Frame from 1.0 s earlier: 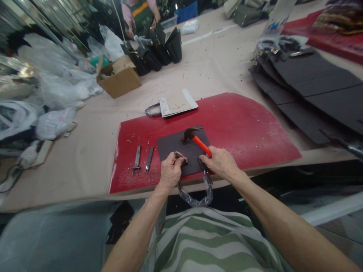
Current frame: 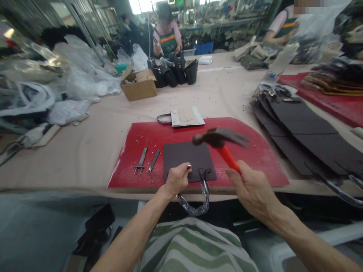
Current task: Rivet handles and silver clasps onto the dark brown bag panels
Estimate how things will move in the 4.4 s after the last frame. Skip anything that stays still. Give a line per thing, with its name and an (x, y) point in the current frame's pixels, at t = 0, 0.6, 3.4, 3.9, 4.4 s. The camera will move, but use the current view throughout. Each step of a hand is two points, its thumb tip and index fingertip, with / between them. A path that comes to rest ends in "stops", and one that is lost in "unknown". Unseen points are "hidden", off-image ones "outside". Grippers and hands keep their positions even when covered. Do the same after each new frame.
claw hammer with orange and black handle: (229, 159) (241, 156) (229, 162) stops
slim round metal punch: (189, 168) (188, 166) (158, 156) stops
right hand: (227, 169)/(234, 179) (228, 173)/(231, 183) (157, 238)/(153, 221) (203, 170)/(202, 164) (203, 167)/(203, 159)

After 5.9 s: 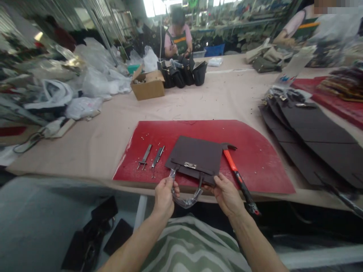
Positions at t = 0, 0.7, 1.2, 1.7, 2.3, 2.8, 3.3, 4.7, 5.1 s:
dark brown bag panel with handle and silver clasp: (196, 159) (192, 160) (195, 159) (194, 160) (193, 163) (192, 163) (193, 166) stops
silver two-prong punch with crossbar: (146, 156) (146, 156) (146, 156) (146, 154) (164, 158) (162, 163) (163, 163) (161, 168) (162, 169)
left hand: (175, 174)/(173, 182) (193, 189)/(189, 192) (146, 163)/(147, 164) (147, 159)/(142, 160) (171, 163)/(168, 162) (169, 166)/(168, 164) (170, 166)/(169, 164) (168, 171)/(166, 170) (168, 173)/(166, 170)
right hand: (213, 176)/(212, 172) (206, 189)/(202, 192) (220, 189)/(206, 192) (209, 189)/(198, 191) (192, 190)/(183, 190) (175, 188)/(171, 190) (177, 185)/(174, 193) (180, 188)/(178, 191) (180, 188)/(179, 184)

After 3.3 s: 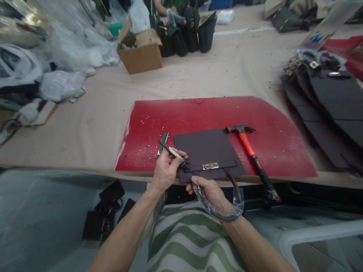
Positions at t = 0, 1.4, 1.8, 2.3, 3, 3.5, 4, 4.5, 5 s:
dark brown bag panel with handle and silver clasp: (208, 153) (207, 157) (207, 155) (207, 153) (208, 154) (209, 151) (209, 147) (209, 145) (207, 144)
silver two-prong punch with crossbar: (174, 153) (172, 159) (173, 160) (173, 158) (176, 158) (179, 158) (180, 153) (181, 149) (183, 155)
left hand: (183, 156)/(180, 153) (182, 163)/(178, 160) (182, 165)/(178, 161) (182, 163)/(179, 159) (185, 162)/(183, 159) (185, 164)/(186, 158) (184, 159)/(186, 154) (185, 155)/(187, 150) (187, 162)/(191, 158)
right hand: (192, 177)/(189, 185) (194, 178)/(191, 181) (195, 179)/(192, 174) (194, 176)/(192, 178) (196, 182)/(196, 187) (194, 177)/(196, 184) (191, 173)/(194, 180) (190, 169)/(192, 174) (211, 191)/(207, 194)

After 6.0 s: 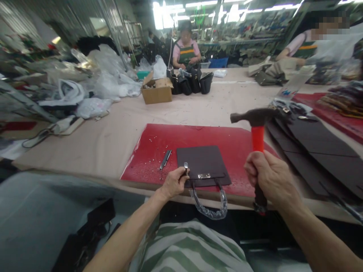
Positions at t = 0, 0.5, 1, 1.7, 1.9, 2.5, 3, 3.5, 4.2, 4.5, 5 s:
claw hammer with orange and black handle: (259, 151) (222, 175) (252, 176) (252, 184) stops
dark brown bag panel with handle and silver clasp: (202, 165) (202, 165) (202, 165) (205, 166) (206, 166) (205, 167) (202, 167) (199, 166) (197, 169) (196, 169) (191, 169)
silver two-prong punch with crossbar: (186, 168) (186, 169) (185, 172) (178, 170) (173, 166) (205, 162) (203, 161) (204, 162) (205, 163) (206, 165) (209, 170)
left hand: (185, 177)/(189, 174) (186, 177)/(189, 174) (185, 177)/(188, 173) (182, 174)/(184, 171) (179, 170)/(181, 168) (212, 169)/(212, 169) (211, 167)/(210, 168) (211, 168)/(212, 168) (211, 169)/(213, 169) (210, 172)/(213, 170) (210, 177)/(213, 175)
right hand: (246, 157)/(248, 167) (224, 175)/(234, 186) (249, 179)/(251, 186) (224, 181)/(227, 180) (224, 182)/(227, 183) (220, 185)/(217, 187) (217, 183)/(213, 182) (215, 183)/(212, 182) (216, 185)/(213, 189) (216, 184)/(214, 189) (214, 190)/(215, 192)

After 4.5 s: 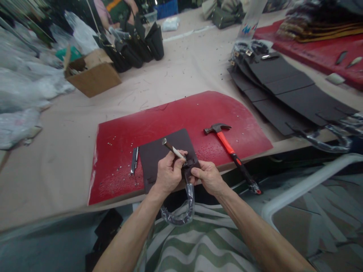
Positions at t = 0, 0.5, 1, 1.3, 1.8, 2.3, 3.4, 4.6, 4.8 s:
claw hammer with orange and black handle: (229, 149) (229, 149) (230, 149) (230, 149) (256, 145) (230, 147) (226, 147) stops
silver two-prong punch with crossbar: (175, 151) (182, 154) (188, 156) (188, 155) (189, 155) (188, 156) (111, 157) (113, 159) (113, 159)
left hand: (182, 158)/(185, 154) (185, 161)/(188, 157) (187, 163)/(190, 159) (187, 163)/(191, 160) (188, 163)/(191, 160) (188, 164)/(190, 160) (112, 162)/(111, 165) (145, 188)/(156, 179) (149, 186)/(160, 177)
right hand: (190, 170)/(192, 173) (193, 172)/(194, 174) (233, 159)/(236, 155) (225, 149)/(228, 153) (251, 168)/(259, 177) (232, 151)/(236, 161) (188, 165)/(186, 161) (190, 169)/(182, 172) (184, 178)/(179, 168)

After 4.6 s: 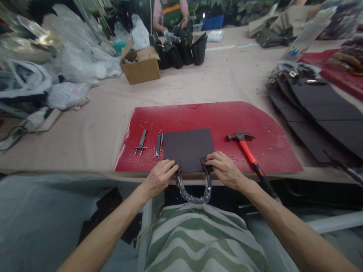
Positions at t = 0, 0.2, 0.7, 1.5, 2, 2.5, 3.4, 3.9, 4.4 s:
dark flat pronged punch: (158, 145) (158, 145) (158, 145) (159, 143) (157, 146) (174, 149) (182, 156) stops
left hand: (167, 172)/(179, 167) (171, 171)/(183, 166) (176, 169)/(186, 163) (159, 151)/(155, 150) (160, 151)/(157, 150) (183, 151)/(180, 151) (188, 158)/(189, 155) stops
right hand: (213, 167)/(205, 167) (206, 173)/(202, 163) (206, 166)/(203, 157) stops

